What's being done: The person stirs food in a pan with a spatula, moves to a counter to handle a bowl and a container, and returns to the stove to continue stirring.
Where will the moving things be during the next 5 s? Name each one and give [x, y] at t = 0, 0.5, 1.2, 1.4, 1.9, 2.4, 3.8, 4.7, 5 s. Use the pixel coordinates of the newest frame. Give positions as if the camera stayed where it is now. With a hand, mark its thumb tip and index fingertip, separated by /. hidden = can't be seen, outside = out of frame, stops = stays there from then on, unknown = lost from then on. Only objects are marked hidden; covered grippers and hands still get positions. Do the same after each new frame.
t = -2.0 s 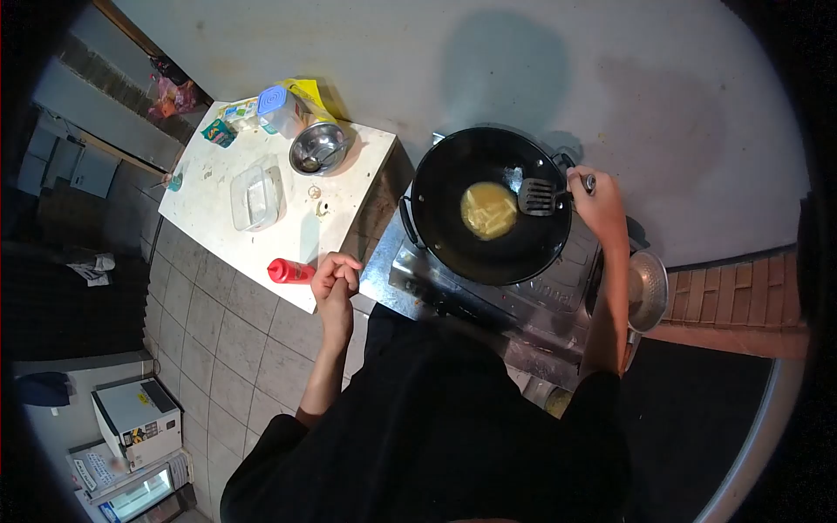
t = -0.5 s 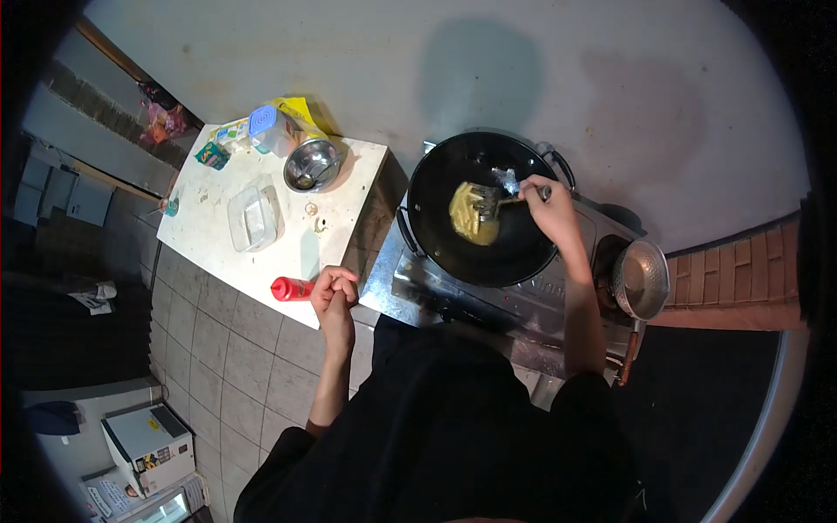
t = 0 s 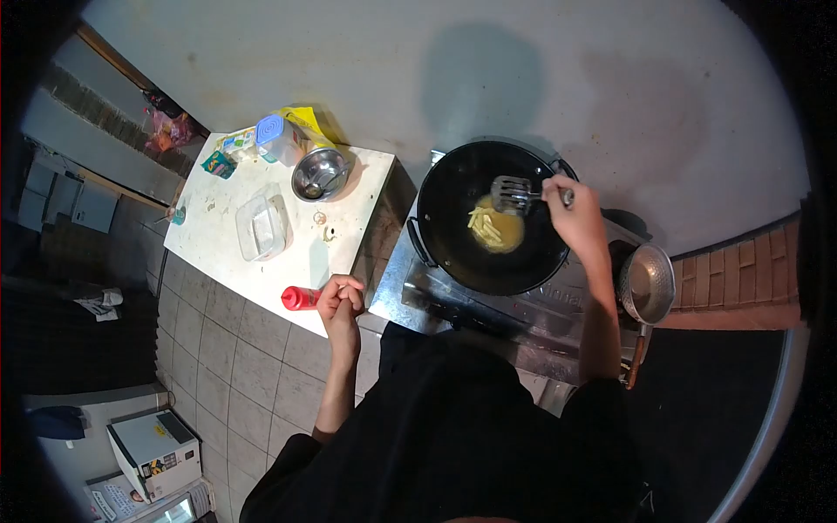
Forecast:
slotted metal spatula: [528, 196] [525, 217] [538, 219] [532, 240] [485, 235] [487, 251] outside hidden hidden
left hand: [353, 296]/[360, 285] [354, 300]/[360, 286] [355, 270]/[367, 256] [349, 260]/[361, 248] [349, 256]/[364, 247] [364, 268]/[382, 263] outside outside outside
right hand: [548, 182]/[550, 193] [546, 194]/[550, 213] [556, 210]/[560, 222] [554, 215]/[559, 231] [500, 255]/[505, 249] [497, 296]/[513, 284] outside outside outside

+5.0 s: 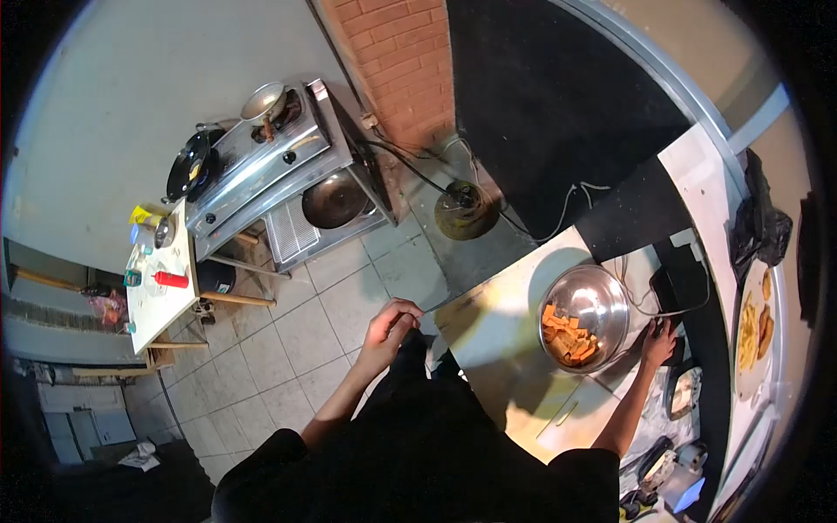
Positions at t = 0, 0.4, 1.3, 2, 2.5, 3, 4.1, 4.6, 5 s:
left hand: [410, 319]/[421, 317] [427, 324]/[437, 321] [402, 326]/[413, 324] [293, 334]/[315, 342] [293, 329]/[309, 335] [296, 328]/[312, 337] [208, 301]/[238, 297] [170, 303]/[186, 295] [154, 267]/[170, 257]
right hand: [653, 322]/[669, 317] [660, 307]/[674, 306] [664, 338]/[667, 334] [376, 345]/[372, 341] [336, 346]/[340, 347] [334, 346]/[346, 362] [258, 310]/[263, 316] [190, 282]/[196, 284] [181, 231]/[186, 232]

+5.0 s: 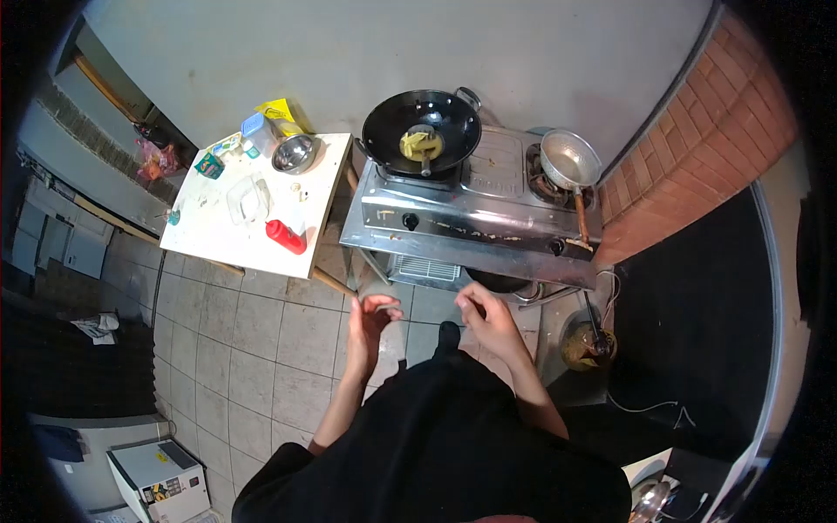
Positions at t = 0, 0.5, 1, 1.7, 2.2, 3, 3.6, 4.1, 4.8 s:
slotted metal spatula: [425, 157] [425, 157] [427, 162] [434, 134] [430, 135] [444, 128] [448, 128] [427, 130] [434, 141]
left hand: [351, 298]/[391, 302] [347, 180]/[355, 184] [354, 135]/[360, 140] [347, 135]/[349, 136] [359, 141]/[355, 149] [363, 146]/[352, 163] [340, 135]/[343, 131] [347, 144]/[348, 147] [336, 120]/[338, 124]
right hand: [461, 300]/[463, 303] [428, 196]/[434, 183] [416, 177]/[426, 168] [426, 121]/[434, 118] [419, 121]/[420, 125] [428, 128]/[428, 124] [441, 117]/[443, 124] [423, 119]/[424, 123] [431, 134]/[431, 139]

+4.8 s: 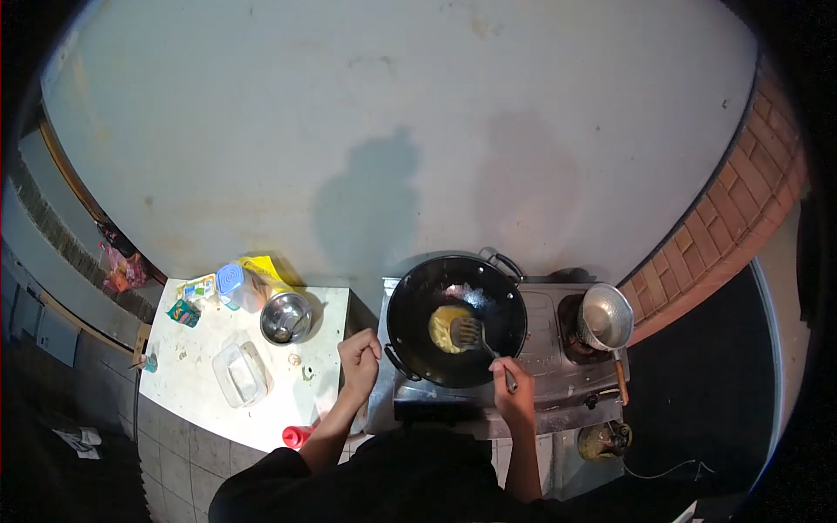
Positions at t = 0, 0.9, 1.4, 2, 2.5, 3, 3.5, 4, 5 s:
slotted metal spatula: [484, 346] [483, 364] [477, 356] [465, 339] [472, 330] [504, 338] [494, 318] [461, 312] [490, 327]
left hand: [370, 347]/[375, 355] [315, 147]/[300, 133] [315, 57]/[289, 31] [299, 62]/[281, 35] [307, 71]/[287, 49] [361, 335]/[357, 355] [386, 370]/[384, 359] [391, 369]/[389, 352] [386, 372]/[386, 359]
right hand: [499, 365]/[497, 368] [501, 385]/[498, 387] [494, 375]/[490, 377] [471, 353]/[467, 350] [494, 344]/[489, 354] [525, 323]/[522, 334] [512, 293]/[511, 304] [477, 303]/[482, 311] [494, 299]/[504, 310]

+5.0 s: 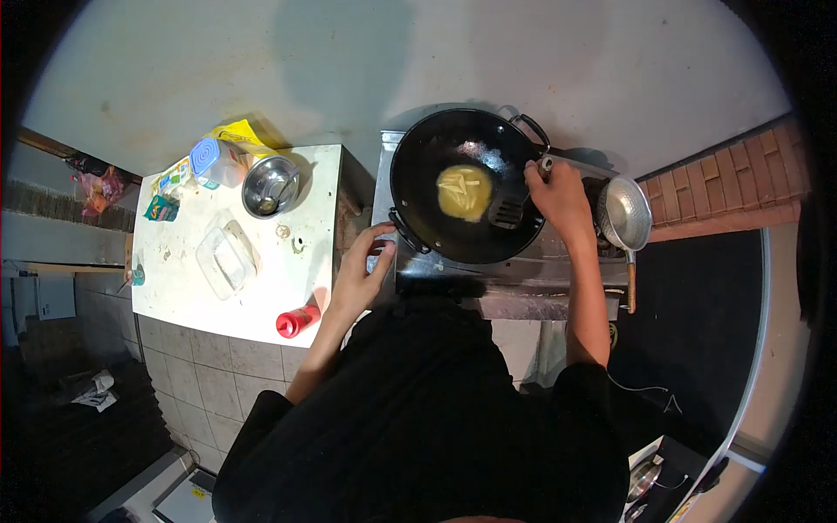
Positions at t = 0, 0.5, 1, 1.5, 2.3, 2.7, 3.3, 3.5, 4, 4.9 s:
slotted metal spatula: [521, 199] [502, 193] [497, 202] [501, 217] [497, 218] [484, 200] [492, 184] [515, 184] [484, 182] [483, 178]
left hand: [393, 247]/[393, 230] [394, 247]/[393, 231] [394, 245]/[394, 230] [394, 246]/[395, 232] [391, 245]/[394, 233] [390, 244]/[393, 235] [385, 243]/[388, 238] [384, 242]/[387, 235] [384, 240]/[389, 234] [364, 232]/[378, 239]
right hand: [529, 166]/[537, 181] [522, 157]/[523, 176] [503, 182]/[516, 207] [502, 190]/[524, 207] [500, 157]/[507, 190] [492, 149]/[498, 180] [491, 136]/[513, 169] [511, 140]/[525, 174] [519, 138]/[514, 164] [531, 133]/[523, 166]

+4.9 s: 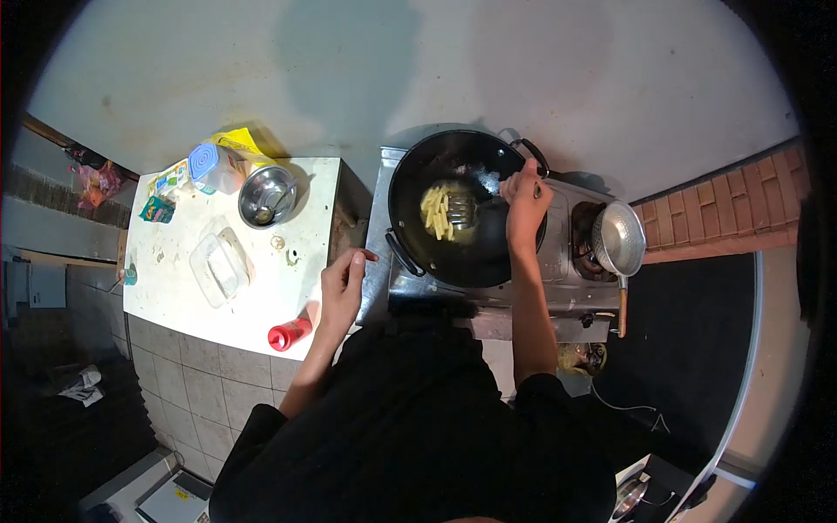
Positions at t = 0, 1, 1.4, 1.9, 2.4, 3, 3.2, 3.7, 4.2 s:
slotted metal spatula: [481, 204] [475, 202] [478, 212] [468, 228] [512, 234] [531, 242] [536, 248] [536, 277] [526, 253]
left hand: [361, 254]/[374, 261] [380, 252]/[371, 270] [382, 268]/[371, 286] [386, 269]/[372, 288] [380, 276]/[357, 297] [418, 305]/[405, 330] [433, 327]/[425, 357] [453, 352]/[452, 382] [411, 294]/[404, 292]
right hand: [532, 161]/[522, 194] [537, 169]/[524, 199] [506, 184]/[501, 217] [475, 207]/[477, 231] [577, 217]/[555, 239] [580, 221]/[586, 220] [580, 224]/[585, 222] [586, 238]/[583, 258] [587, 230]/[574, 261]

